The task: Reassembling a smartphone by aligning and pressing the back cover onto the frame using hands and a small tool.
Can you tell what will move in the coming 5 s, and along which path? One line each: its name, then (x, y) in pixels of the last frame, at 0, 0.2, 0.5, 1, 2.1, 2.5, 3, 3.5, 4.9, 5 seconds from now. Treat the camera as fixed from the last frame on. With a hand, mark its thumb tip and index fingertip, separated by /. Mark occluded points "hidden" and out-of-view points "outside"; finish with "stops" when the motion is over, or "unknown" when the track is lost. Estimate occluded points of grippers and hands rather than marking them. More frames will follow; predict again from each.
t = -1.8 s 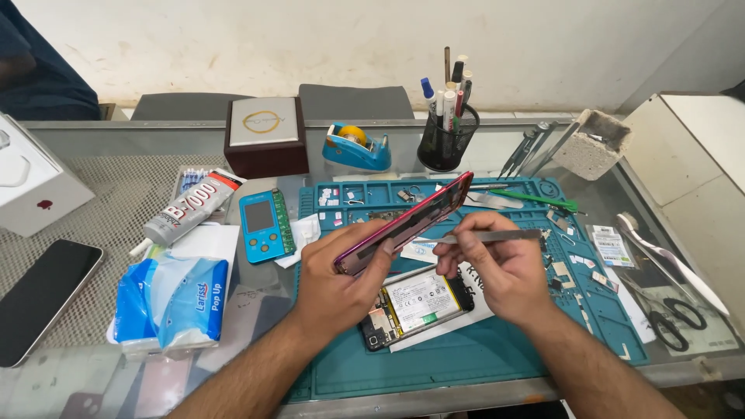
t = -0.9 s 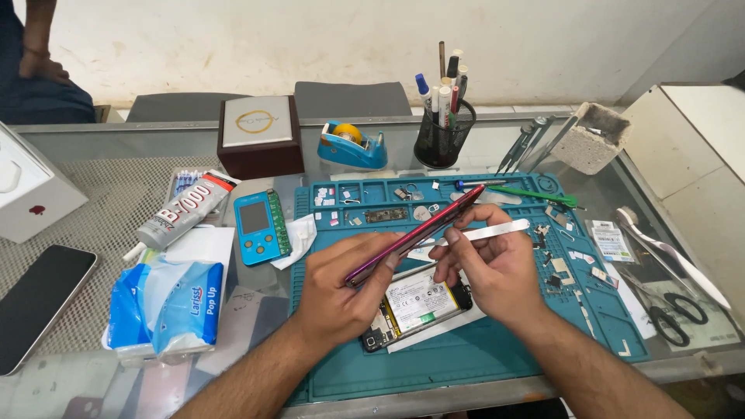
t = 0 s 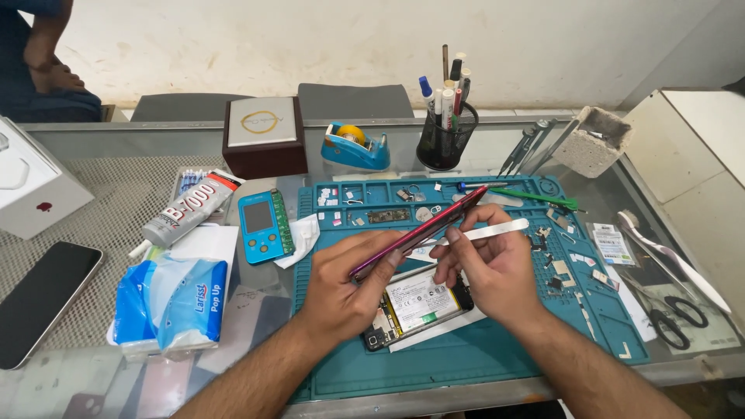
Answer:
pink phone back cover: (418, 233) (420, 232) (418, 233) (418, 232) (401, 217) (404, 218) (370, 185) (380, 197) (359, 189) (351, 199)
metal tweezers: (477, 233) (486, 229) (479, 230) (465, 240) (472, 246) (449, 265) (461, 262) (457, 259) (537, 193) (569, 181)
left hand: (394, 249)/(408, 235) (393, 250)/(407, 235) (390, 250)/(405, 235) (393, 248)/(406, 232) (371, 243)/(401, 223) (364, 239)/(393, 222) (367, 220)/(366, 201) (374, 230)/(372, 203) (369, 222)/(364, 199) (366, 231)/(366, 203)
right hand: (452, 233)/(460, 230) (461, 229)/(469, 224) (456, 230)/(466, 228) (440, 241)/(448, 239) (444, 247)/(444, 243) (428, 267)/(427, 262) (439, 260)/(437, 255) (436, 257)/(434, 256) (522, 188)/(505, 178) (549, 179)/(529, 176)

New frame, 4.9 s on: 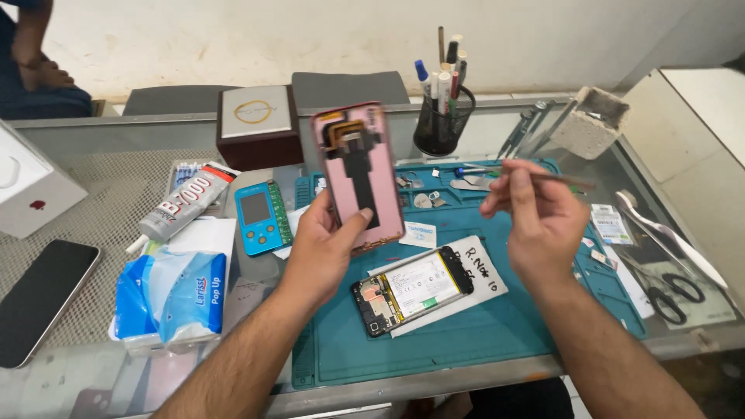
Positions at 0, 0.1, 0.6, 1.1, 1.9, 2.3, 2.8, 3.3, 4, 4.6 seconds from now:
pink phone back cover: (359, 178) (350, 188) (348, 204) (341, 215) (326, 212) (326, 215) (327, 214) (320, 211) (342, 205) (357, 204)
metal tweezers: (538, 176) (565, 163) (633, 222) (637, 229) (645, 240) stops
white and pink toothbrush: (672, 236) (672, 236) (659, 232) (653, 230) (421, 274) (393, 301) (401, 289) (392, 296) (435, 311) (694, 229)
left hand: (369, 211)/(363, 188) (366, 220)/(366, 192) (360, 232)/(377, 199) (330, 232)/(378, 212) (303, 232)/(365, 196) (306, 242)/(366, 199) (304, 242)/(364, 198) (293, 237)/(365, 198) (315, 211)/(380, 196) (329, 203)/(384, 190)
right hand: (522, 172)/(505, 164) (549, 163)/(529, 160) (604, 224)/(606, 224) (668, 242)/(667, 246) (439, 302)/(429, 273) (415, 328)/(398, 300) (424, 323)/(405, 292) (417, 323)/(400, 295) (453, 329)/(443, 307) (698, 244)/(693, 232)

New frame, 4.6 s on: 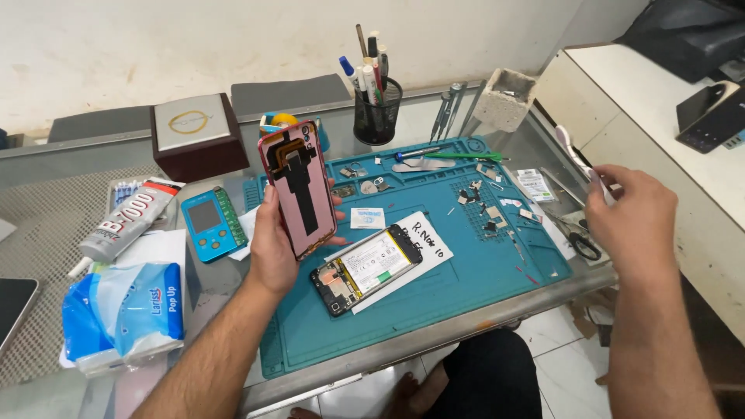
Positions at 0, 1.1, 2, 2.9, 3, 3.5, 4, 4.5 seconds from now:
pink phone back cover: (299, 190) (306, 193) (314, 191) (331, 196) (333, 198) (289, 173) (307, 163) (316, 166)
white and pink toothbrush: (589, 171) (567, 195) stops
tiny red side button strip: (531, 279) (524, 268) (373, 173) (384, 188) (385, 189) (392, 181) (374, 174) (366, 180)
left hand: (270, 191)/(324, 175) (279, 188)/(333, 182) (303, 187)/(340, 204) (342, 222)/(347, 219) (344, 222)/(348, 220) (309, 196)/(310, 190) (298, 193)/(301, 176) (308, 197)/(303, 176)
right hand: (594, 183)/(591, 174) (534, 282)/(525, 273) (387, 177)/(381, 164) (398, 185)/(394, 178) (398, 187)/(394, 180) (400, 181)/(398, 169) (380, 178)/(380, 162) (374, 187)/(370, 169)

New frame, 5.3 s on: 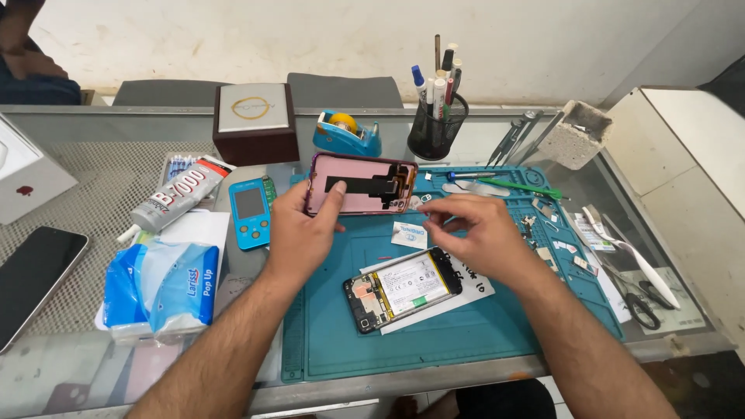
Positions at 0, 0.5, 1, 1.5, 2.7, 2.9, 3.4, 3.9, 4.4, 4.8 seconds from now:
pink phone back cover: (361, 186) (384, 218) (362, 196) (349, 189) (367, 211) (403, 267) (408, 294) (411, 298) stops
opened phone body with battery: (403, 290) (403, 290) (403, 290) (401, 297) (401, 256) stops
white handwritten paper note: (469, 283) (469, 283) (469, 283) (411, 326) (467, 255) stops
tiny red side button strip: (420, 211) (432, 216) hidden hidden hidden (484, 280) (442, 313) hidden hidden hidden
left hand: (342, 184)/(343, 207) (378, 218)/(376, 214) (345, 194)/(347, 191) (336, 185)/(337, 184) (336, 220)/(333, 206) (369, 275)/(368, 257) (378, 300)/(378, 288) (376, 308)/(399, 284) (374, 313)/(396, 293) (374, 315)/(395, 293)
right hand: (429, 227)/(421, 206) (438, 219)/(440, 209) (438, 274)/(419, 274) (424, 327)/(401, 262) (474, 271)/(468, 257) (490, 296)/(494, 286) (451, 324)/(445, 312) (438, 325)/(426, 314) (438, 334)/(424, 323) (438, 331)/(422, 321)

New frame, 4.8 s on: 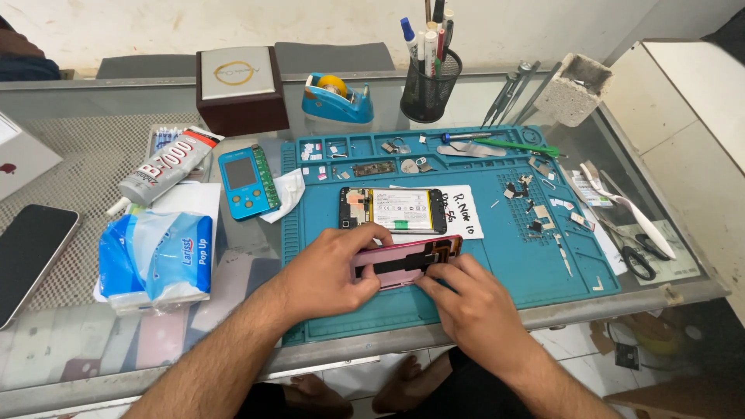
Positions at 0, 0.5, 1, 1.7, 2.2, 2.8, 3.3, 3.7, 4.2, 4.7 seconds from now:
metal tweezers: (619, 192) (619, 192) (619, 192) (619, 192) (619, 192) (619, 192) (619, 192) (619, 192) (619, 192) (647, 171)
right hand: (434, 287)/(417, 278) (434, 284)/(419, 278) (427, 284)/(422, 276) (432, 286)/(420, 278) (432, 287)/(421, 278) (426, 304)/(412, 289) (441, 303)/(435, 291) (603, 231)/(585, 227) (642, 200)/(641, 200) (642, 186)/(644, 170)

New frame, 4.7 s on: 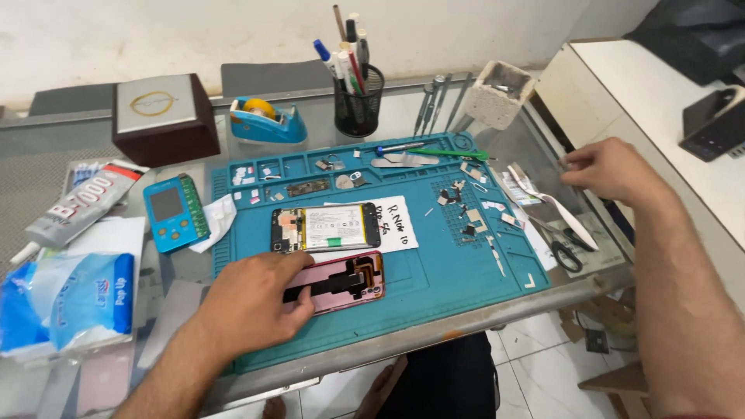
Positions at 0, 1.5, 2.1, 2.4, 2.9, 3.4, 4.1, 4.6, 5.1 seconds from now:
pink phone back cover: (329, 284) (339, 281) (340, 282) (341, 283) (345, 278) (346, 274) (343, 268) (349, 267) (350, 266)
metal tweezers: (563, 166) (431, 264) (440, 280) (446, 291) (430, 296) (402, 309) (406, 289) (411, 290) (414, 285)
left hand: (307, 294)/(309, 272) (319, 296)/(315, 280) (321, 292)/(321, 281) (321, 295)/(322, 282) (336, 294)/(325, 276) (322, 281)/(329, 260) (315, 271)/(324, 256) (340, 277)/(323, 260) (342, 277)/(323, 259)
right hand: (563, 180)/(565, 166) (430, 273)/(435, 266) (583, 230)/(561, 262) (442, 275)/(423, 292) (393, 301)/(392, 290) (362, 304)/(363, 298) (371, 288)/(367, 283) (376, 288)/(373, 285) (377, 285)/(375, 284)

